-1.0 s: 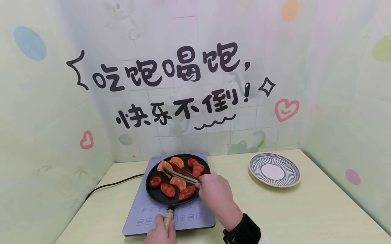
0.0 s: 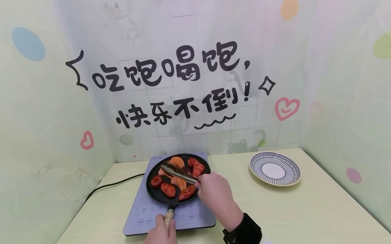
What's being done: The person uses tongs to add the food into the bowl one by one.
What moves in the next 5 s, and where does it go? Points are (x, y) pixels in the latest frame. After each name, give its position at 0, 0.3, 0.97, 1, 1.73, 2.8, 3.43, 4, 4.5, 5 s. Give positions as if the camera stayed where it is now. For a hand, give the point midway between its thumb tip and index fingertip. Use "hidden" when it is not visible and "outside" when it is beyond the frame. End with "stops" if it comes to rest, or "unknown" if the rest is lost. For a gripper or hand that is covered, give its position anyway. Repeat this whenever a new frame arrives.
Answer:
metal tongs with red handles: (183, 174) (183, 180) (184, 179) (184, 179) (184, 173) (247, 180) (281, 194) (285, 200) stops
right hand: (193, 186) (193, 190) (194, 189) (193, 189) (194, 182) (249, 202) (279, 216) (284, 222) (283, 225) (282, 225)

